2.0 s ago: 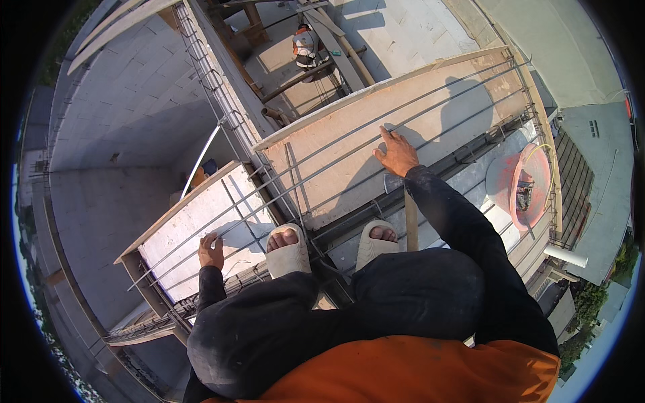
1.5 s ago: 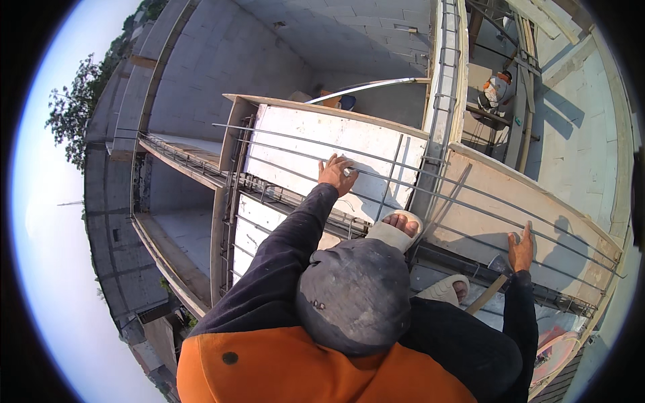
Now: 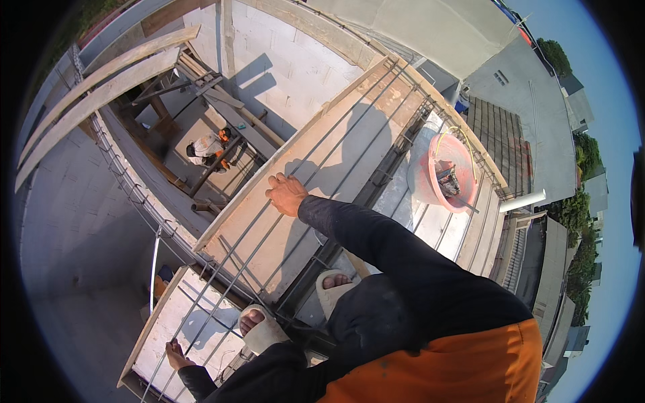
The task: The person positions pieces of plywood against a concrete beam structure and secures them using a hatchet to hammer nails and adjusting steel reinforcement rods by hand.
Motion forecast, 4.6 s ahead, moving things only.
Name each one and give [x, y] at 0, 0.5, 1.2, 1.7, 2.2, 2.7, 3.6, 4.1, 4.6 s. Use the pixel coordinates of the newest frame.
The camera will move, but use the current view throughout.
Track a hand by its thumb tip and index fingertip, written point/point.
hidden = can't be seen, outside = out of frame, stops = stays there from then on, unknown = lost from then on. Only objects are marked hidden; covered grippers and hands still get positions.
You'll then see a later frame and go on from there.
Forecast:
long steel reinforcement rod: [234, 247] [234, 248] [232, 260] [232, 255] [232, 253] [232, 252] stops
left hand: [164, 342]/[170, 338] [165, 343]/[172, 339] [177, 334]/[185, 334] [177, 329]/[185, 328] [177, 328]/[186, 328] [177, 328]/[186, 326] [173, 327]/[179, 325] [171, 333]/[174, 330] [166, 340]/[169, 336]
right hand: [276, 203]/[273, 198] [276, 205]/[273, 199] [286, 191]/[282, 184] [288, 187]/[283, 179] [296, 187]/[286, 175] [301, 189]/[289, 172] [298, 187]/[287, 171] [282, 181]/[281, 174] [273, 185]/[272, 179]

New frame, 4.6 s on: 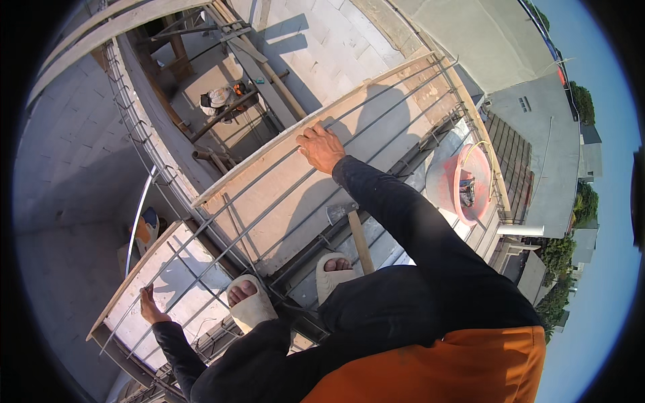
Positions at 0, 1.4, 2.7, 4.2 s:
long steel reinforcement rod: [227, 205] [225, 159] [235, 163] [212, 213]
left hand: [140, 291]/[144, 285] [80, 319]/[77, 302] [91, 305]/[92, 288] [145, 274]/[151, 268]
right hand: [301, 150]/[301, 143] [286, 133]/[289, 124] [320, 124]/[323, 116] [322, 137]/[318, 123]

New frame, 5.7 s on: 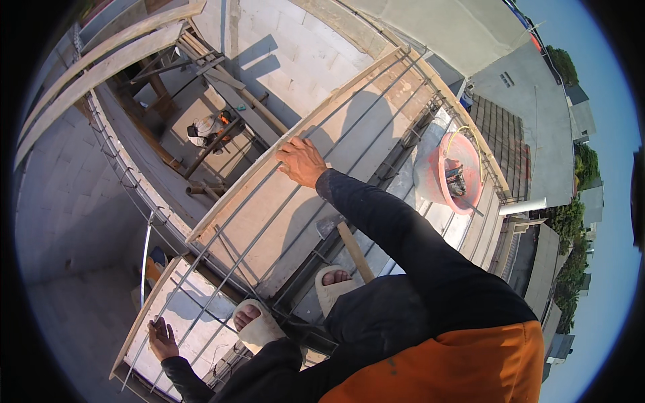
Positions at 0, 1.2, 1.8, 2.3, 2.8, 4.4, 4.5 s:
long steel reinforcement rod: [224, 226] [213, 243] [213, 244] [215, 245] [214, 246] [218, 234] [218, 234]
left hand: [147, 324]/[151, 318] [153, 314]/[160, 310] [159, 314]/[165, 309] [161, 314]/[168, 310] [165, 320]/[169, 315] [204, 313]/[202, 313] [204, 313]/[202, 314]
right hand: [280, 169]/[279, 159] [290, 164]/[288, 156] [294, 157]/[290, 148] [300, 159]/[292, 147] [291, 169]/[284, 154] [311, 172]/[307, 166] [311, 172]/[307, 166]

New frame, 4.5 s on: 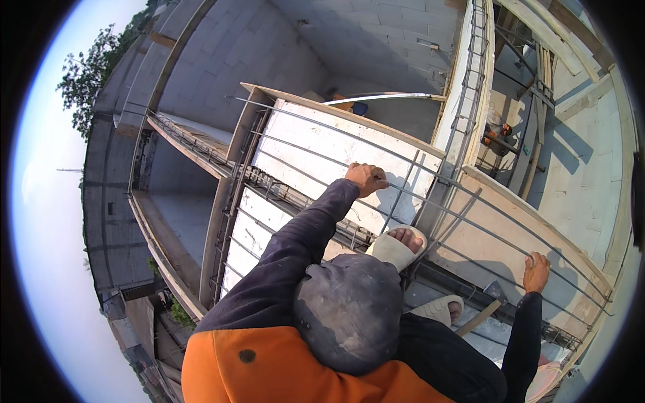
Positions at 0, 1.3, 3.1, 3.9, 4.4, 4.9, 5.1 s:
long steel reinforcement rod: [441, 209] [454, 213] hidden hidden [550, 126] [452, 153] [451, 173]
left hand: [386, 186]/[380, 183] [367, 174]/[362, 167] [533, 136]/[542, 111] [545, 130]/[548, 125] [606, 197]/[621, 164] [391, 136]/[387, 123] [352, 137]/[350, 130]

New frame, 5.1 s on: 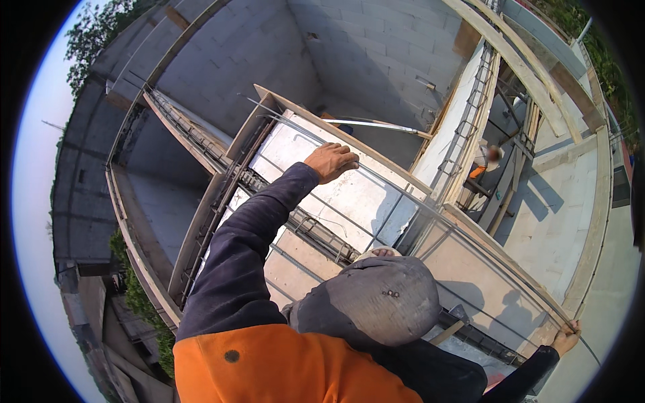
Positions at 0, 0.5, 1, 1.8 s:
long steel reinforcement rod: [433, 211] [430, 229] [428, 239] [424, 242]
left hand: [356, 167]/[355, 160] [338, 173]/[337, 167] [342, 170]/[340, 165] [317, 167]/[318, 164]
right hand: [577, 328]/[579, 322] [546, 309]/[542, 305] [511, 313]/[507, 310] [502, 294]/[494, 298]

